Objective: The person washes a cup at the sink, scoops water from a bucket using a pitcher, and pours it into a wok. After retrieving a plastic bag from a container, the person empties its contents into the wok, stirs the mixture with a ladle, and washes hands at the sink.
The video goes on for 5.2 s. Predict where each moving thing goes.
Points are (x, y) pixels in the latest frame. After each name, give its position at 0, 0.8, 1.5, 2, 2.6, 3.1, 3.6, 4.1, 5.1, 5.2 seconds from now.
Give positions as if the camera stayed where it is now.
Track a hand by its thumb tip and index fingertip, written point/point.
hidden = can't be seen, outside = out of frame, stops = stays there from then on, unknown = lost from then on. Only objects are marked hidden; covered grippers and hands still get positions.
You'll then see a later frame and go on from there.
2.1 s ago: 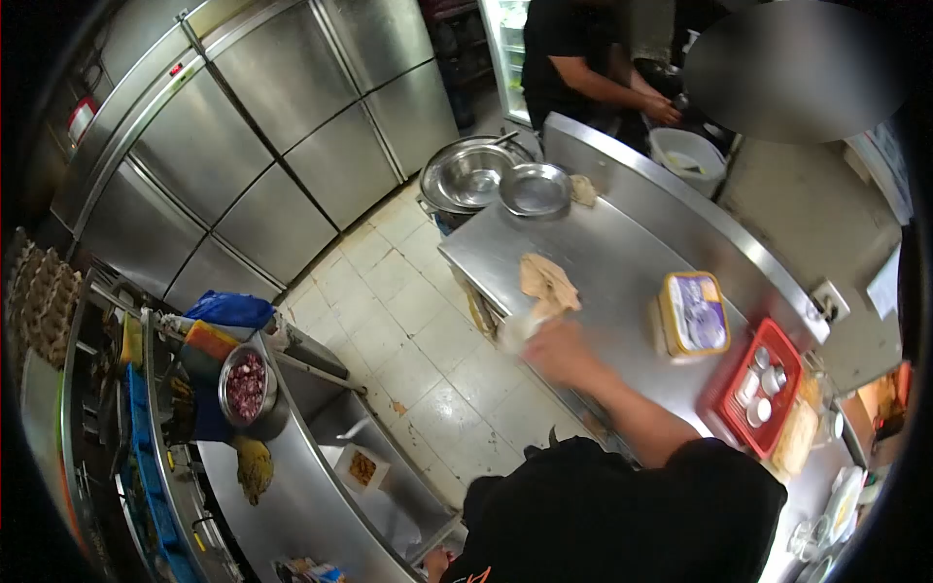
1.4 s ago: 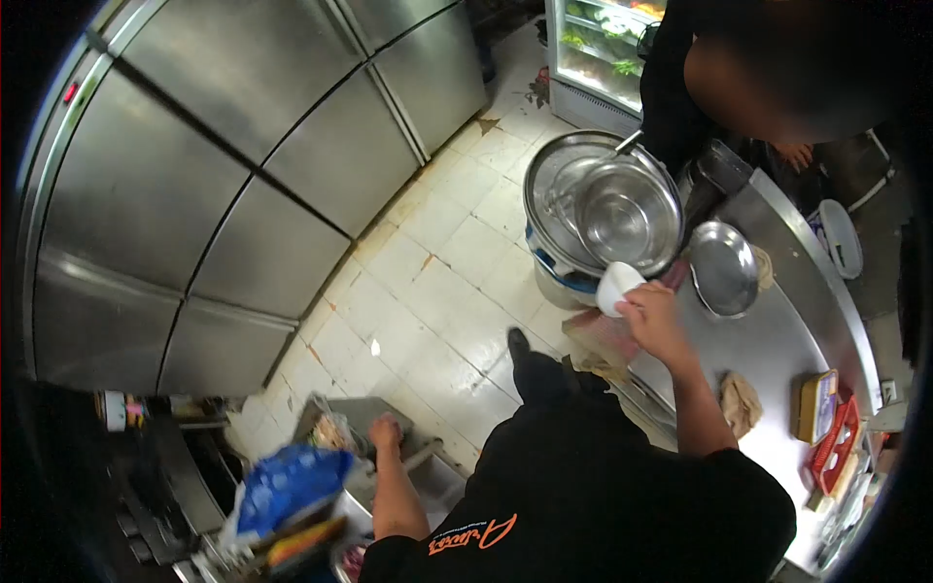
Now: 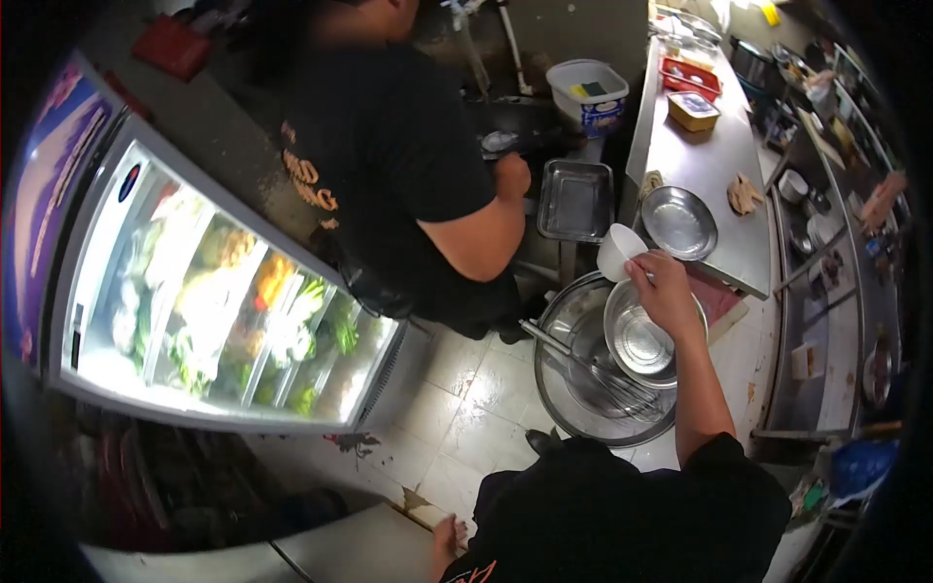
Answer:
white plastic measuring cup: (621, 252) (581, 194) (499, 105) (500, 110) (501, 115) (491, 117) (495, 117) (496, 108) (493, 121) (492, 123)
left hand: (454, 514)/(459, 518) (376, 377)/(379, 381) (492, 135)/(500, 139) (496, 107)/(498, 109) (486, 119)/(492, 122) (474, 112)/(495, 119) (490, 109)/(498, 114) (484, 104)/(498, 107) (478, 121)/(489, 120) (478, 127)/(488, 129)
right hand: (632, 267)/(636, 269) (592, 212)/(598, 212) (503, 117)/(502, 116) (487, 107)/(486, 116) (487, 111)/(493, 121) (483, 122)/(488, 125) (502, 109)/(502, 115) (485, 115)/(488, 118) (483, 125)/(485, 126) (487, 128)/(493, 128)

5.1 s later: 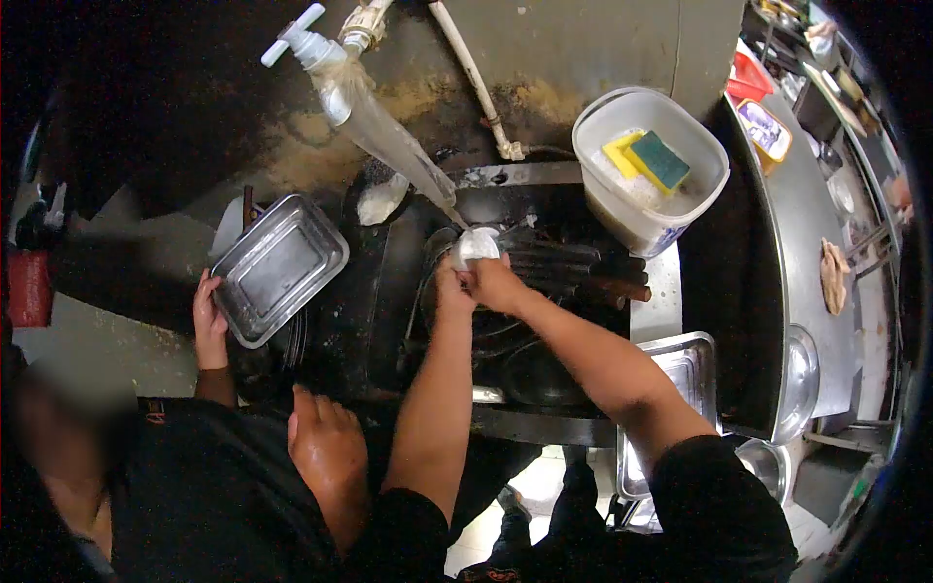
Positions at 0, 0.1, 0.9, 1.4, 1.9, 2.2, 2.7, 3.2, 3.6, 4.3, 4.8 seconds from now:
white plastic measuring cup: (477, 248) (474, 247) outside hidden (798, 558) hidden hidden hidden hidden hidden hidden
left hand: (448, 249)/(467, 240) (451, 257)/(467, 251) outside unknown
right hand: (464, 273)/(468, 269) (471, 271)/(481, 264) outside unknown

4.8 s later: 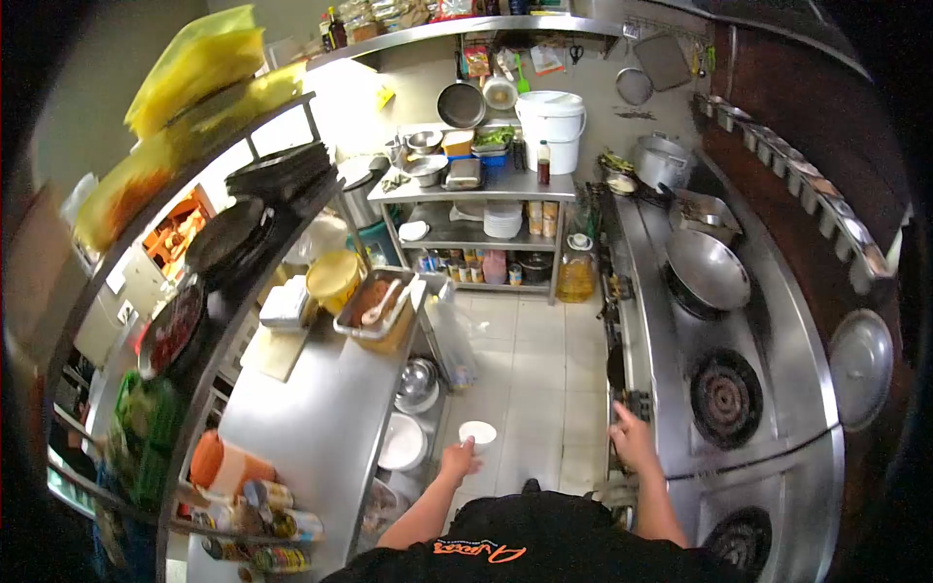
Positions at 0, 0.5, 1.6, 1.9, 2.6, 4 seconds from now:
white plastic measuring cup: (477, 434) (484, 219) (536, 74) (518, 79) (487, 112) (522, 115)
translucent plastic pitcher: hidden hidden (538, 78) (538, 78) (529, 83) (550, 59)
left hand: (472, 439)/(472, 454) (482, 223)/(490, 229) (535, 84)/(532, 78) (518, 86)/(513, 83) (476, 112)/(482, 118) (512, 114)/(517, 121)
right hand: (612, 432)/(616, 408) (557, 201)/(560, 196) (559, 93)/(566, 93) (546, 95)/(548, 104) (535, 96)/(547, 98) (575, 46)/(580, 54)

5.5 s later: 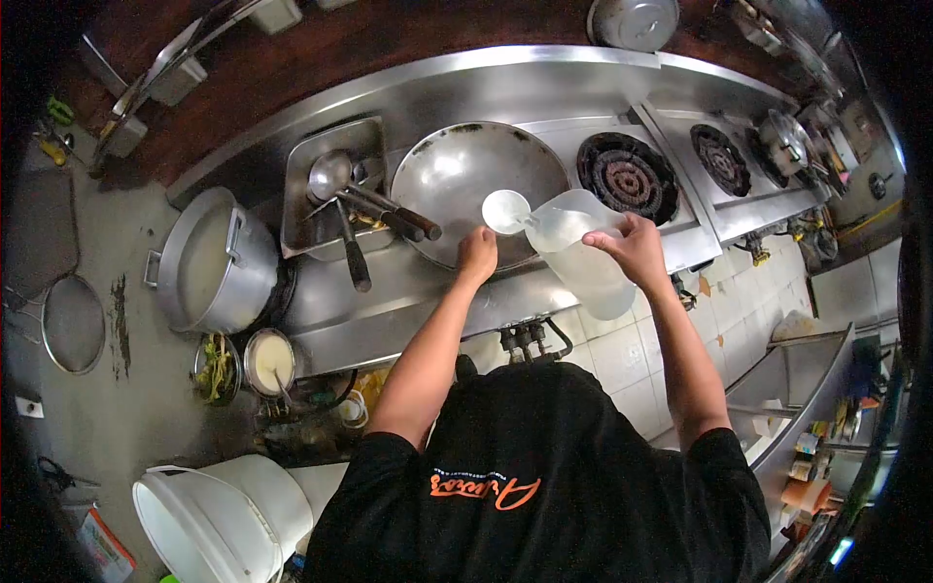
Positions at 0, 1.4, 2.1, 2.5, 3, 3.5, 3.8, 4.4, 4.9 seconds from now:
white plastic measuring cup: (506, 211) (501, 210) (490, 203) (499, 210) (503, 208) (500, 209) (474, 200) (508, 211) (502, 214)
right hand: (587, 239)/(609, 236) (592, 234)/(608, 227) (578, 234)/(593, 229) (568, 228)/(593, 228) (568, 224)/(593, 226) (576, 223)/(600, 225) (581, 228)/(600, 227) (560, 227)/(590, 225) (565, 218)/(594, 212)

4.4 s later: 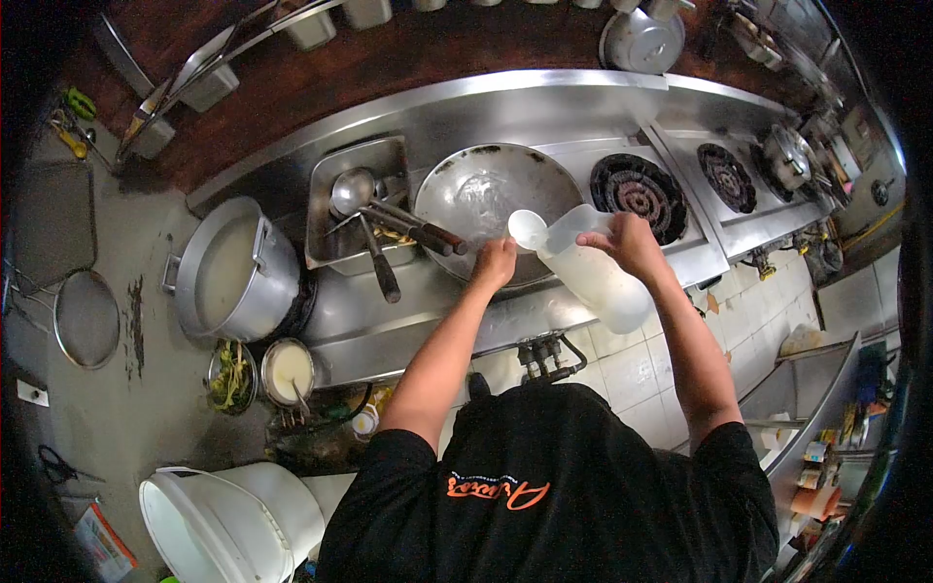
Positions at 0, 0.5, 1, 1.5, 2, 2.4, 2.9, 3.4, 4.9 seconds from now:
white plastic measuring cup: (528, 229) (522, 232) (526, 228) (502, 215) (522, 226) (522, 225) (523, 226) (492, 214) (521, 226)
translucent plastic pitcher: (595, 268) (602, 264) (604, 263) (597, 262) (604, 261) (606, 257) (612, 254) (601, 251) (607, 245)
left hand: (511, 239)/(510, 250) (503, 243)/(505, 257) (508, 242)/(512, 255) (509, 236)/(501, 238) (512, 239)/(514, 252) (511, 238)/(515, 249) (513, 238)/(517, 249) (505, 232)/(495, 233) (508, 237)/(512, 246)
right hand: (581, 242)/(608, 241) (586, 234)/(612, 228) (590, 231)/(618, 230) (589, 236)/(615, 238) (582, 231)/(612, 227) (583, 226)/(610, 220) (587, 222)/(614, 216) (581, 225)/(611, 221) (582, 213)/(608, 204)

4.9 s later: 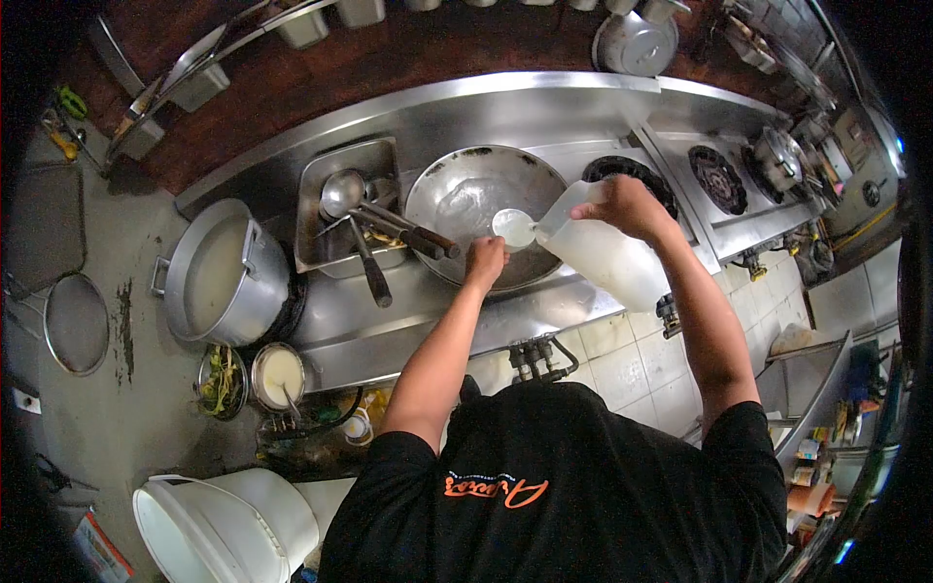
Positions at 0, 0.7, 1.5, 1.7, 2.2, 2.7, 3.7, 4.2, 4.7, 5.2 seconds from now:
white plastic measuring cup: (513, 229) (510, 228) (512, 232) (512, 232) (487, 224) (519, 231) (521, 232) (493, 233) (489, 245) (520, 247)
translucent plastic pitcher: (601, 248) (597, 255) (605, 245) (607, 246) (597, 251) (605, 253) (618, 233) (617, 241) (616, 255) (602, 220)
left hand: (500, 239)/(504, 248) (497, 238)/(494, 247) (496, 239)/(501, 251) (496, 240)/(503, 252) (499, 242)/(488, 242) (505, 243)/(505, 256) (506, 240)/(512, 250) (501, 251)/(494, 249) (500, 270)/(492, 269) (510, 261)/(517, 271)
right hand: (577, 215)/(602, 207) (566, 226)/(591, 215) (572, 215)/(595, 201) (575, 211)/(598, 198) (570, 226)/(593, 216) (573, 228)/(593, 212) (577, 211)/(602, 192) (618, 217)/(632, 214) (614, 241)/(634, 239) (609, 188)/(620, 182)

